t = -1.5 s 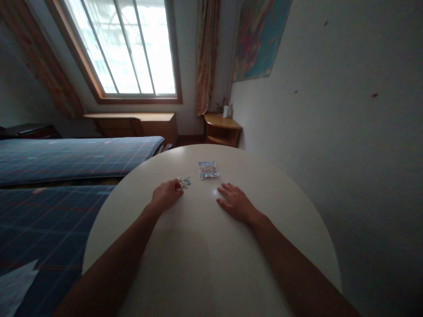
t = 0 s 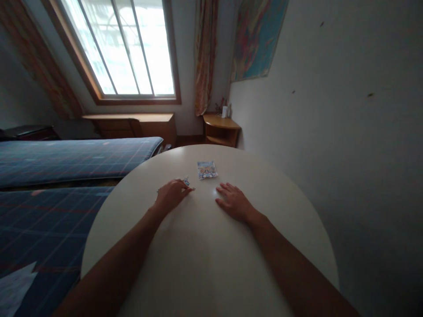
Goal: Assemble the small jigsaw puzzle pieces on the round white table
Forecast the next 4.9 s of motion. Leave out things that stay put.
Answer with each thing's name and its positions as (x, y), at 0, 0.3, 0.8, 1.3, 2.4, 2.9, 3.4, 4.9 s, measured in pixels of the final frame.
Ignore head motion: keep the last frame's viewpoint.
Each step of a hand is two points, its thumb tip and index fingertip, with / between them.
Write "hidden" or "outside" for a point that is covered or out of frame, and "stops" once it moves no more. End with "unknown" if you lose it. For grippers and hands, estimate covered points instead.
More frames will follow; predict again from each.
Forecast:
pile of small jigsaw puzzle pieces: (177, 187) (180, 187) (180, 187) (180, 187) (167, 191) (171, 191) (182, 188) (183, 188)
left hand: (189, 189)/(189, 190) (184, 187)/(185, 188) (184, 180)/(184, 183) (184, 183)/(185, 180) (195, 186)/(198, 186) (189, 184)/(193, 181) (179, 182)/(181, 182) (185, 186)/(186, 187)

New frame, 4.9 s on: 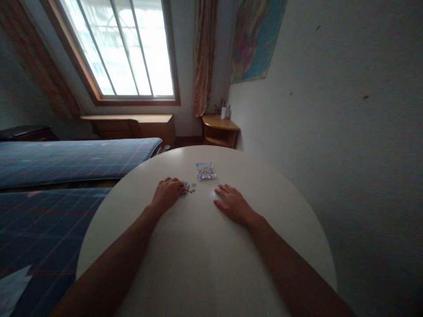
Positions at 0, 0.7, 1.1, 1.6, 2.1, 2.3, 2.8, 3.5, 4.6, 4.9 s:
left hand: (184, 188)/(184, 188) (183, 184)/(186, 183) (182, 183)/(183, 182) (177, 185)/(178, 183) (186, 190)/(186, 192) (183, 185)/(184, 187) (184, 185)/(186, 183) (187, 185)/(189, 186) (168, 181)/(168, 178) (171, 182)/(168, 183)

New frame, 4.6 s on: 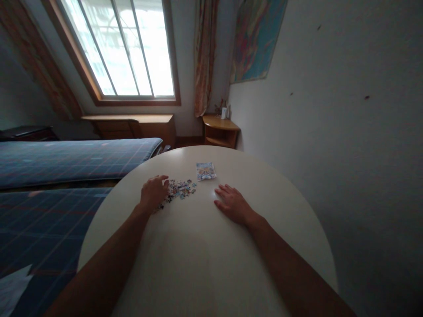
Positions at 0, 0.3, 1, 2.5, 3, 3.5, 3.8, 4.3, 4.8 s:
left hand: (168, 181)/(168, 178) (171, 182)/(168, 183) (164, 179)/(164, 180) (178, 182)/(180, 180) (167, 184)/(167, 185) (171, 190)/(171, 189) (175, 189)/(176, 189) (193, 201)/(195, 202) (172, 181)/(165, 174)

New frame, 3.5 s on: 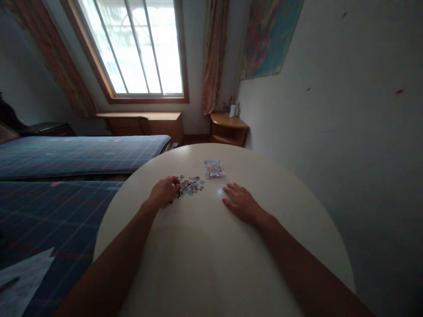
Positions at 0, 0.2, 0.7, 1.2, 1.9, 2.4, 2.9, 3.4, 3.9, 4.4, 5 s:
pile of small jigsaw puzzle pieces: (186, 188) (188, 187) (180, 187) (185, 188) (206, 198) (215, 208) (213, 208) (217, 210) (217, 210) (221, 209) (214, 210)
left hand: (179, 186)/(179, 186) (183, 185)/(184, 185) (200, 198)/(202, 199) (180, 177)/(174, 170) (212, 199)/(213, 186) (208, 189)/(212, 188) (210, 219)/(207, 212) (209, 219)/(210, 212) (206, 214)/(208, 210) (210, 219)/(211, 215) (197, 196)/(199, 198)
right hand: (224, 200)/(223, 189) (224, 200)/(223, 189) (224, 201)/(224, 190) (224, 201)/(224, 191) (224, 200)/(222, 190) (228, 203)/(224, 193) (215, 209)/(213, 204) (220, 200)/(219, 201) (224, 195)/(228, 199) (232, 197)/(233, 197) (224, 207)/(222, 204)

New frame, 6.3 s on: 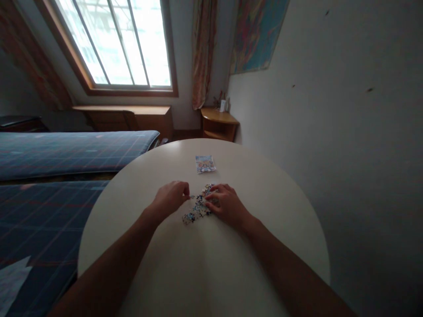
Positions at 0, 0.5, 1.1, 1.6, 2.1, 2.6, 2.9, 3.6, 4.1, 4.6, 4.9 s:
left hand: (188, 197)/(187, 197) (191, 205)/(189, 206) (192, 212)/(190, 211) (185, 203)/(184, 202) (188, 211)/(185, 208) (189, 221)/(189, 214) (187, 210)/(186, 210) (187, 219)/(187, 214) (186, 217)/(186, 215) (191, 198)/(192, 200) (196, 209)/(196, 208)
right hand: (207, 204)/(206, 200) (208, 202)/(210, 200) (208, 203)/(204, 203) (210, 201)/(206, 198) (205, 201)/(201, 194) (206, 203)/(202, 195) (207, 201)/(202, 194) (211, 196)/(207, 186) (216, 196)/(212, 183) (206, 212)/(204, 204) (205, 214)/(202, 208)

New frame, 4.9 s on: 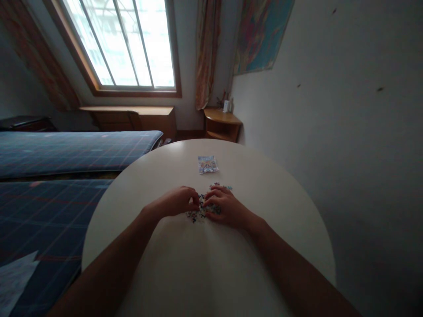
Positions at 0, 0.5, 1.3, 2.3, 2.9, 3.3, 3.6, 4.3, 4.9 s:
pile of small jigsaw puzzle pieces: (205, 205) (207, 203) (210, 204) (213, 201) (212, 201) (213, 200) (216, 198) (210, 198) (215, 198)
left hand: (198, 209)/(198, 208) (201, 221)/(201, 219) (200, 208)/(201, 194) (206, 198)/(202, 180) (204, 205)/(200, 185) (207, 207)/(203, 186) (206, 205)/(201, 184) (204, 214)/(205, 212) (211, 221)/(217, 216)
right hand: (207, 214)/(204, 208) (209, 212)/(205, 210) (222, 219)/(215, 191) (231, 192)/(228, 183) (234, 189)/(229, 185) (232, 188)/(230, 187) (240, 189)/(238, 187) (216, 211)/(212, 207) (225, 210)/(222, 206)

